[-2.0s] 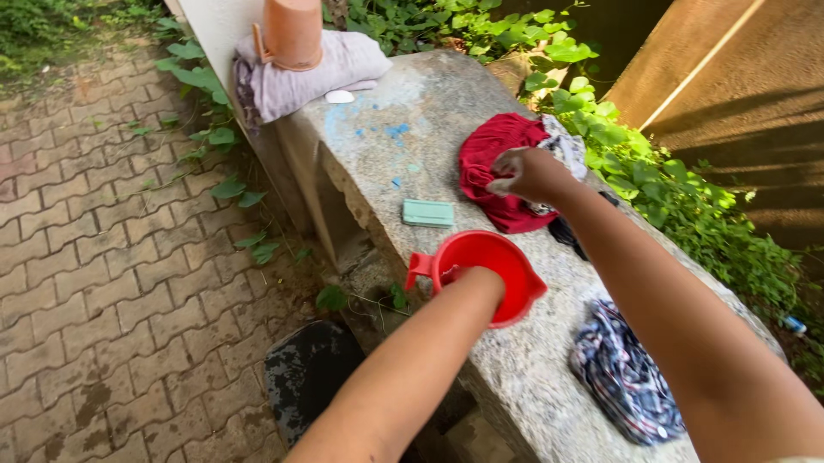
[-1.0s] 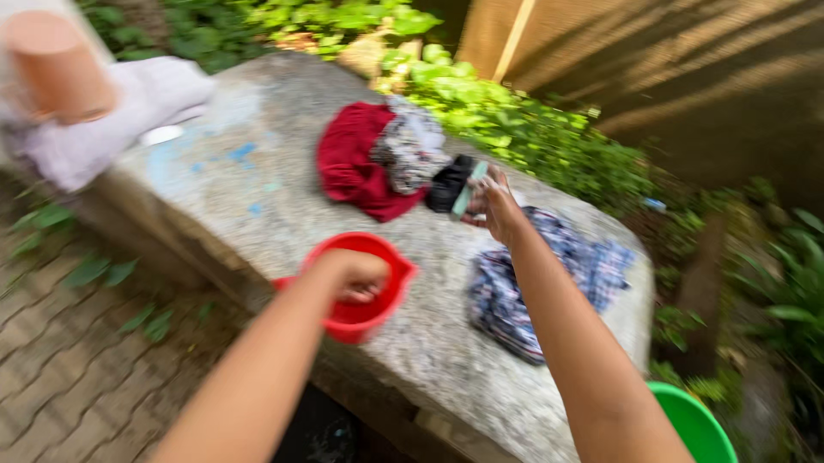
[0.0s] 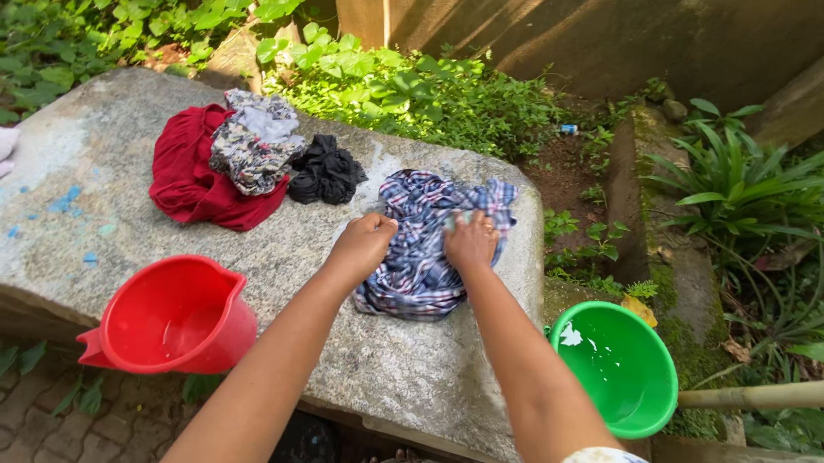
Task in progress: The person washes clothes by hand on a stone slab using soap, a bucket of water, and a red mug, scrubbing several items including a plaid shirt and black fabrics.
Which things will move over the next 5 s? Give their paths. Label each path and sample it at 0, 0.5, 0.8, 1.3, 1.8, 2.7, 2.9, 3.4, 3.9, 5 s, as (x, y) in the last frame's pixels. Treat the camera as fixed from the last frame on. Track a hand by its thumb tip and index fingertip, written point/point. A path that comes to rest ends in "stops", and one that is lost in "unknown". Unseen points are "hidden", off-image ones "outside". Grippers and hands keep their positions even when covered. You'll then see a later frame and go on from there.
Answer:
green soap bar: (461, 220) (432, 234) (436, 235) (431, 230) (450, 227) (434, 240) (427, 244) (433, 248) (441, 253) (404, 263)
blue plaid shirt: (427, 244) (429, 244) (426, 243) (438, 238) (417, 243) (422, 245) (431, 243) (417, 245) (411, 256) (371, 273)
left hand: (395, 226)/(392, 231) (218, 273)/(224, 296) (237, 290)/(234, 297) (398, 218)/(399, 221) (327, 231)/(327, 238) (278, 210)/(271, 216) (406, 207)/(419, 208) (357, 274)/(347, 273) (231, 292)/(233, 294) (286, 314)/(294, 312)
right hand: (442, 233)/(453, 224) (432, 244)/(440, 227) (431, 247)/(441, 231) (422, 240)/(425, 231) (434, 240)/(438, 223) (425, 234)/(439, 229) (412, 257)/(420, 242) (420, 251)/(423, 233) (443, 259)/(454, 237) (440, 262)/(475, 242)

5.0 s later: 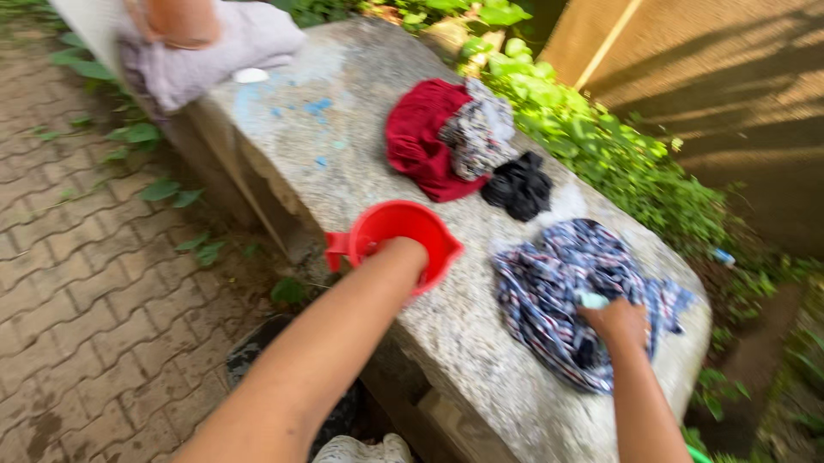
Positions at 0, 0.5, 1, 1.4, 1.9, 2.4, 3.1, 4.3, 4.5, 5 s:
green soap bar: (595, 302) (594, 299) (635, 272) (372, 125) (347, 164) stops
blue plaid shirt: (579, 298) (545, 289) (469, 275) (469, 275) (469, 275) (470, 230) (622, 293) (585, 283) (605, 276) (649, 250)
left hand: (424, 279)/(425, 280) (436, 284)/(438, 285) (453, 289)/(454, 292) (456, 291)/(457, 295) (431, 289)/(430, 294) (311, 251)/(309, 261) (447, 312)/(452, 290) (478, 294)/(468, 267) stops
right hand: (575, 309)/(616, 309) (574, 304)/(642, 300) (650, 270)/(669, 278) (399, 134)/(398, 130) (383, 156)/(385, 160) (441, 277)/(463, 254) (575, 274)/(603, 261) (571, 256)/(571, 233) (626, 211)/(638, 219) (614, 261)/(649, 256)

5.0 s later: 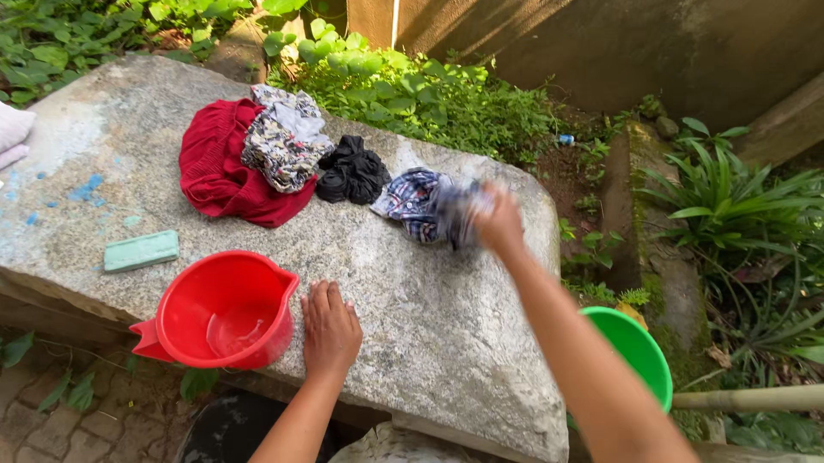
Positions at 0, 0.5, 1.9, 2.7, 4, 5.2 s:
blue plaid shirt: (435, 210) (450, 201) (448, 220) (431, 219) (454, 233) (456, 234)
right hand: (462, 207)/(489, 188) (438, 230)/(456, 225) (436, 254)/(438, 242) (419, 264)/(427, 237) (432, 272)/(446, 258) (457, 141)/(481, 139)

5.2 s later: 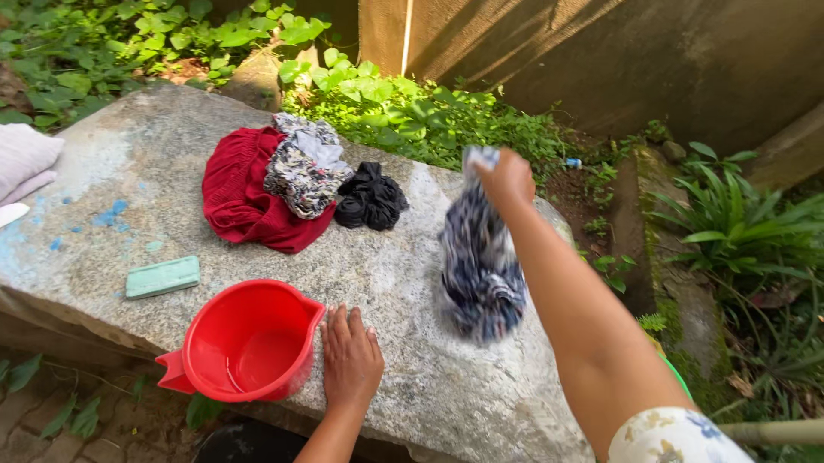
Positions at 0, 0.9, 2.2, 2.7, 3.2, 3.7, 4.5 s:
blue plaid shirt: (482, 260) (490, 237) (448, 279) (450, 293) (440, 282) (453, 276) (445, 260)
right hand: (472, 166)/(495, 164) (476, 269)/(490, 263) (464, 312)/(476, 284) (471, 306)/(488, 281) (459, 292)/(460, 254) (456, 300)/(472, 270) (456, 256)/(466, 244)

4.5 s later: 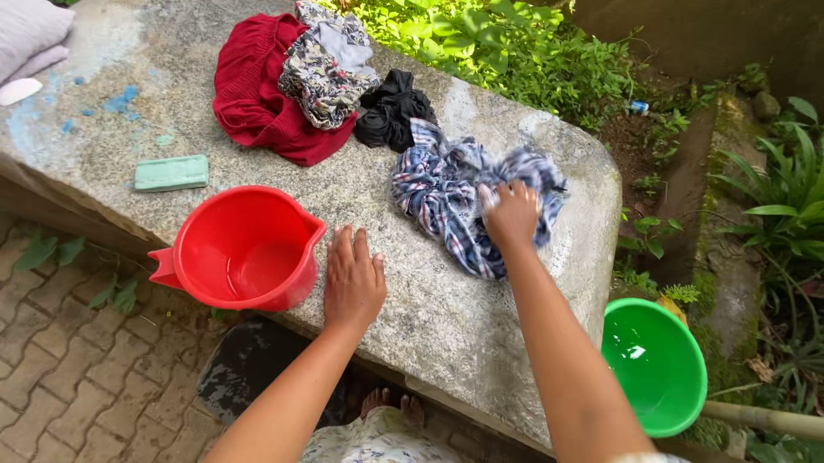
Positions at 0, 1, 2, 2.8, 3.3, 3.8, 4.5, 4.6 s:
blue plaid shirt: (471, 195) (469, 202) (470, 207) (481, 172) (504, 186) (508, 179) (536, 163) (530, 170)
right hand: (484, 192)/(496, 181) (503, 227)/(513, 194) (490, 239)/(500, 218) (530, 116)/(554, 86) (491, 261)/(508, 244) (541, 238)/(539, 213) (510, 76)/(551, 53) (499, 112)/(542, 95)

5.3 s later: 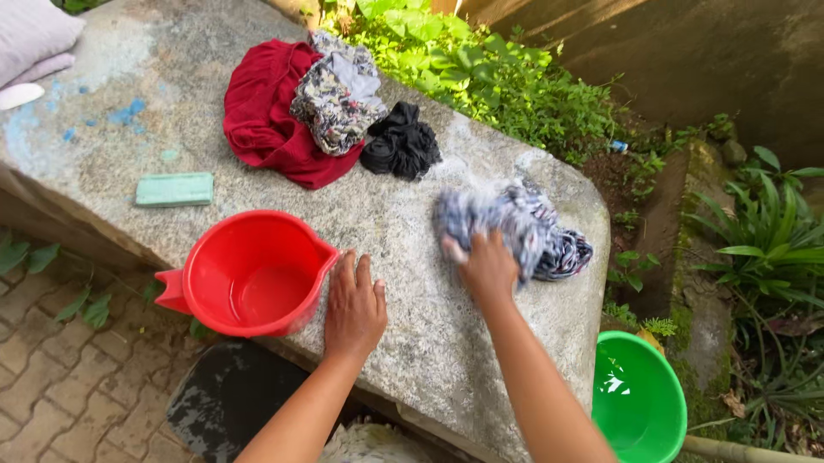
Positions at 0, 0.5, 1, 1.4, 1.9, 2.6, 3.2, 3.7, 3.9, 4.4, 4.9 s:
blue plaid shirt: (512, 231) (520, 220) (519, 219) (528, 216) (528, 217) (520, 232) (528, 215) (525, 216) (519, 221) (521, 228) (523, 220)
right hand: (452, 248)/(478, 248) (470, 237)/(472, 223) (456, 229)/(475, 225) (483, 227)/(478, 189) (460, 219)/(477, 211) (447, 256)/(473, 242) (464, 215)/(481, 196) (460, 219)/(478, 201) (457, 250)/(468, 232) (465, 266)/(468, 230) (455, 249)/(474, 229)

